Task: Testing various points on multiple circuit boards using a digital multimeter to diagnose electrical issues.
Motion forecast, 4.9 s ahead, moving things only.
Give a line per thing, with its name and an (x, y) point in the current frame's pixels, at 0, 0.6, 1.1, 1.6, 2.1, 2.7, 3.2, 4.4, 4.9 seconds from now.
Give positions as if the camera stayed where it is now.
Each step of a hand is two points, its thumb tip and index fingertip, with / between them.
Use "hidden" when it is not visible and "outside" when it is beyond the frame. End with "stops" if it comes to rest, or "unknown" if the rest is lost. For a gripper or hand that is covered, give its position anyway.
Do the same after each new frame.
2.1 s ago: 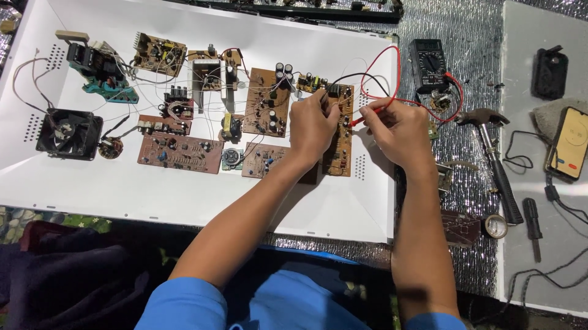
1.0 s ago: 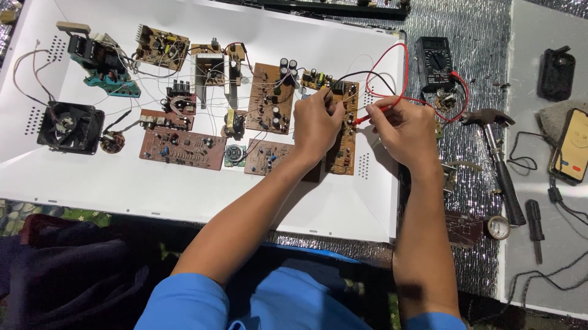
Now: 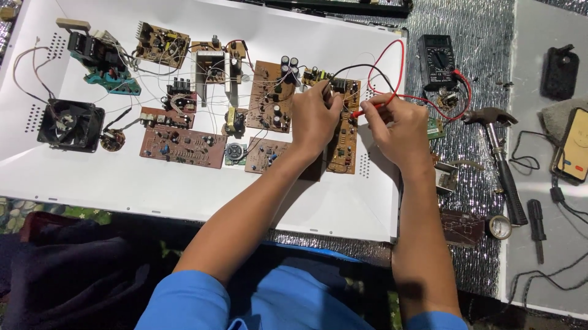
black multimeter probe: (328, 93) (327, 92) (326, 90) (327, 91) (325, 89) (324, 89) (323, 87) (363, 120) (334, 93)
left hand: (334, 96)/(331, 108) (334, 94)/(329, 106) (333, 92)/(329, 105) (334, 93)/(331, 106) (332, 89)/(329, 103) (332, 92)/(329, 104) (329, 89)/(327, 103) (356, 124)/(360, 122) (346, 85)/(338, 103)

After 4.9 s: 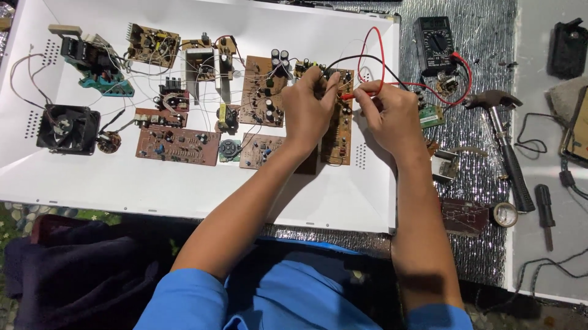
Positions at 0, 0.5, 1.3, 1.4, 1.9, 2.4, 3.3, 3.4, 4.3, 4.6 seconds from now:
black multimeter probe: (322, 84) (311, 84) (312, 85) (312, 85) (307, 76) (308, 79) (308, 75) (308, 75) (308, 70) (304, 71)
left hand: (335, 75)/(327, 94) (322, 74)/(317, 95) (321, 76)/(316, 96) (322, 76)/(316, 96) (320, 63)/(310, 89) (322, 68)/(313, 90) (312, 76)/(305, 84) (312, 75)/(306, 83) (318, 67)/(306, 74) (312, 73)/(303, 78)

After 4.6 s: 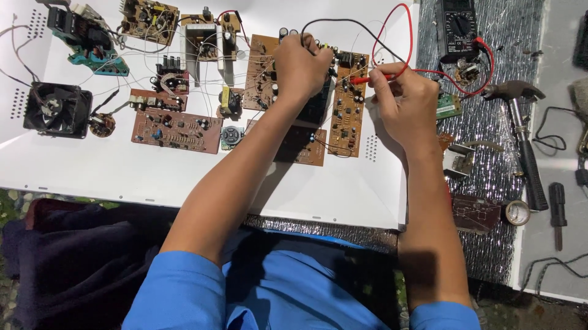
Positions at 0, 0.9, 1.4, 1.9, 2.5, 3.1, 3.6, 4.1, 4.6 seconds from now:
black multimeter probe: (314, 53) (318, 68) (317, 68) (315, 67) (315, 67) (314, 68) (314, 68) (320, 67) (320, 71)
left hand: (323, 55)/(314, 61) (320, 66)/(308, 71) (321, 66)/(309, 72) (321, 66)/(309, 71) (321, 65)/(308, 70) (318, 65)/(308, 73) (317, 66)/(306, 72) (327, 62)/(313, 73) (329, 60)/(317, 78)
right hand: (374, 73)/(373, 76) (375, 72)/(373, 78) (380, 69)/(376, 75) (366, 79)/(367, 81) (363, 81)/(363, 82) (368, 78)/(367, 81) (368, 78)/(370, 86) (371, 76)/(370, 81) (376, 75)/(375, 85)

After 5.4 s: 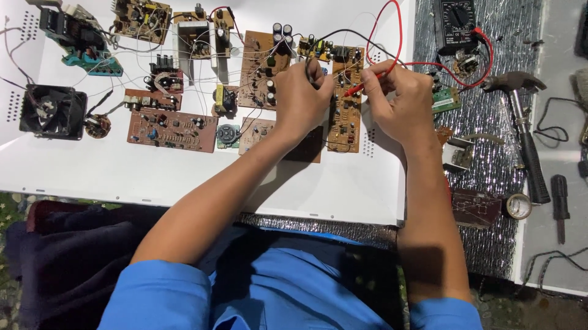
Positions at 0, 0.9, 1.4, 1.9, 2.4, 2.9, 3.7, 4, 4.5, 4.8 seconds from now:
left hand: (328, 76)/(317, 92) (319, 77)/(309, 94) (316, 69)/(305, 86) (317, 71)/(306, 88) (322, 70)/(309, 90) (332, 77)/(317, 97) (330, 77)/(318, 97) (321, 76)/(308, 96) stops

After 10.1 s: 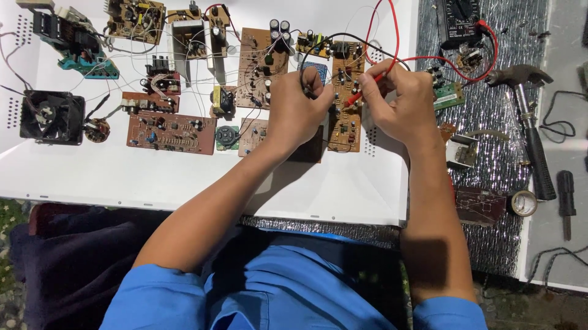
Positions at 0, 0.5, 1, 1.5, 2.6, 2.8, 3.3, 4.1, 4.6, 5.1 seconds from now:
black multimeter probe: (314, 97) (305, 104) (309, 106) (306, 104) (305, 106) (305, 106) (305, 107) (307, 101) (307, 102) (305, 109)
left hand: (327, 86)/(314, 103) (324, 93)/(310, 109) (325, 92)/(316, 110) (320, 92)/(315, 107) (319, 94)/(313, 108) (320, 93)/(314, 107) (324, 93)/(306, 114) (319, 89)/(305, 106) (317, 93)/(303, 108) (316, 98)/(301, 114)
right hand: (362, 76)/(367, 84) (364, 79)/(364, 90) (361, 81)/(362, 93) (360, 83)/(361, 94) (358, 84)/(359, 94) (359, 83)/(360, 93) (358, 84)/(361, 92) (356, 84)/(361, 92) (355, 86)/(362, 92) (355, 88)/(358, 96)

